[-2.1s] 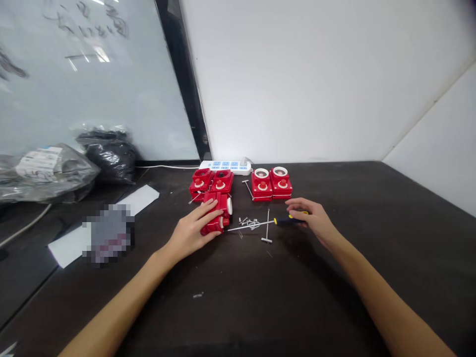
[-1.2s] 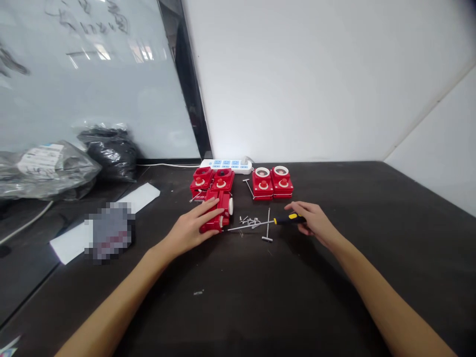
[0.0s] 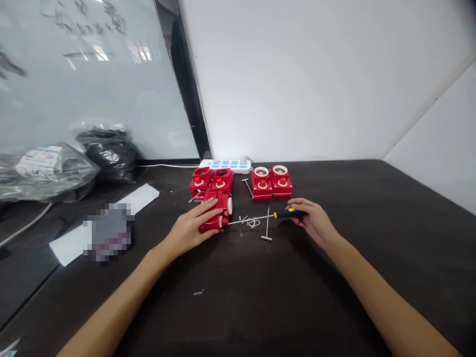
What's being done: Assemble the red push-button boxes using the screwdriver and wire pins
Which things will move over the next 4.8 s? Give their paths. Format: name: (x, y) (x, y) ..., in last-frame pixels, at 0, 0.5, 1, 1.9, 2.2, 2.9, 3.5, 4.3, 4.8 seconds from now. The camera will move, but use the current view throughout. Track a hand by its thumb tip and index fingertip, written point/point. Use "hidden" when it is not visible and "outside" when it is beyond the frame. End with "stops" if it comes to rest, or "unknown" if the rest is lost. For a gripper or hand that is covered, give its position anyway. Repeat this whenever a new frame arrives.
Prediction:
black and yellow screwdriver: (280, 214) (284, 217) (280, 215) (283, 215) (290, 212) (303, 204) (308, 206) (306, 206) (297, 206)
left hand: (215, 230)/(221, 210) (216, 229)/(221, 210) (216, 229)/(222, 211) (215, 229)/(222, 210) (215, 230)/(222, 211) (221, 225)/(226, 209) (241, 210)/(239, 212) (245, 206)/(246, 212) (241, 196)/(242, 193)
right hand: (292, 206)/(290, 204) (291, 206)/(290, 205) (291, 206)/(290, 205) (293, 205)/(291, 204) (301, 203)/(298, 200) (311, 199)/(309, 197) (316, 198)/(314, 196) (318, 197)/(319, 196) (306, 200)/(305, 199)

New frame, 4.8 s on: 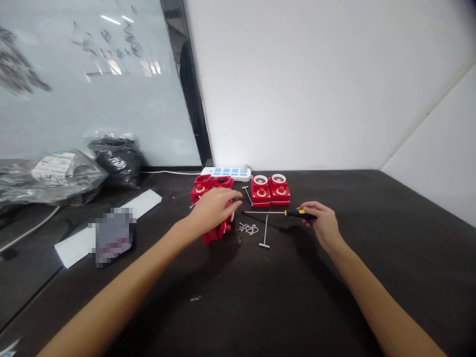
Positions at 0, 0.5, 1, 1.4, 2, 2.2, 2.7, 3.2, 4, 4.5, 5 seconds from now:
black and yellow screwdriver: (291, 213) (282, 218) (296, 230) stops
red box cover with push button: (225, 224) (227, 215) (227, 214) (225, 215) (224, 223) (229, 223) (231, 230) (234, 231) stops
red box base: (211, 233) (213, 218) (213, 218) (212, 215) (212, 226) (221, 243) (236, 251) stops
left hand: (240, 204)/(241, 200) (223, 231)/(224, 215) (224, 227)/(218, 211) (222, 225)/(218, 208) (214, 223)/(214, 207) (215, 224)/(218, 209) (220, 226)/(217, 205) (230, 229)/(228, 207) stops
right hand: (304, 208)/(303, 207) (294, 224)/(289, 215) (259, 219)/(254, 217) (257, 222)/(258, 217) (242, 221)/(240, 206) (233, 222)/(232, 201) (228, 226)/(228, 209) (231, 225)/(231, 214) (231, 222)/(227, 206) (231, 223)/(224, 210) (229, 224)/(229, 205)

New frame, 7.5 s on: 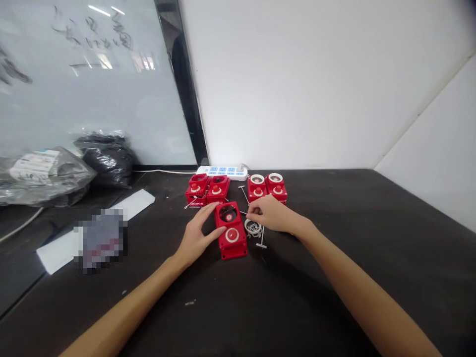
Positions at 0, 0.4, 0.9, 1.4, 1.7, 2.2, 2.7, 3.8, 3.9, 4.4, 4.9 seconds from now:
red box cover with push button: (231, 227) (234, 229) (241, 223) (245, 226) (255, 238) (251, 238) (256, 239) stops
red box base: (234, 251) (236, 252) (245, 253) (229, 237) (230, 235) (224, 236) (224, 241) stops
black round buzzer: (229, 216) (230, 218) (229, 217) (229, 217) (228, 216) (221, 216) (222, 218) (250, 211) stops
left hand: (223, 227)/(220, 204) (225, 228)/(221, 206) (219, 224)/(221, 201) (236, 250)/(225, 207) (229, 248)/(222, 205) (215, 250)/(219, 207) (220, 242)/(217, 203) (209, 215)/(211, 206) (211, 216)/(214, 207) (229, 208)/(231, 204) (235, 207)/(237, 202)
right hand: (249, 215)/(250, 220) (242, 219)/(237, 212) (242, 219)/(233, 196) (250, 224)/(240, 205) (260, 235)/(248, 216) (255, 240)/(248, 220) (228, 223)/(220, 218) (256, 206)/(255, 211) (254, 210)/(254, 216) stops

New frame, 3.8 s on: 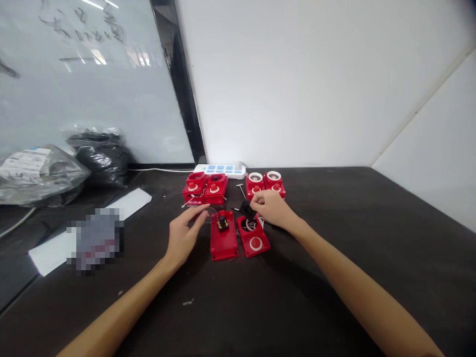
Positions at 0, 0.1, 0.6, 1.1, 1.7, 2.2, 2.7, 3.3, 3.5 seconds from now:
red box base: (224, 237) (224, 237) (224, 237) (224, 237) (224, 237) (224, 237) (223, 239) (211, 237) (212, 238)
left hand: (206, 214)/(209, 205) (208, 215)/(212, 206) (226, 207)/(229, 203) (233, 206)/(235, 201) (232, 205)/(236, 202) (232, 213)/(239, 210) (225, 232)/(226, 216) (216, 240)/(217, 206) (211, 257)/(216, 211)
right hand: (254, 205)/(253, 210) (251, 209)/(252, 215) (255, 210)/(254, 213) (255, 210)/(252, 213) (254, 200)/(253, 205) (250, 208)/(248, 211) (245, 218)/(240, 213) (254, 223)/(251, 216) (253, 240)/(245, 218)

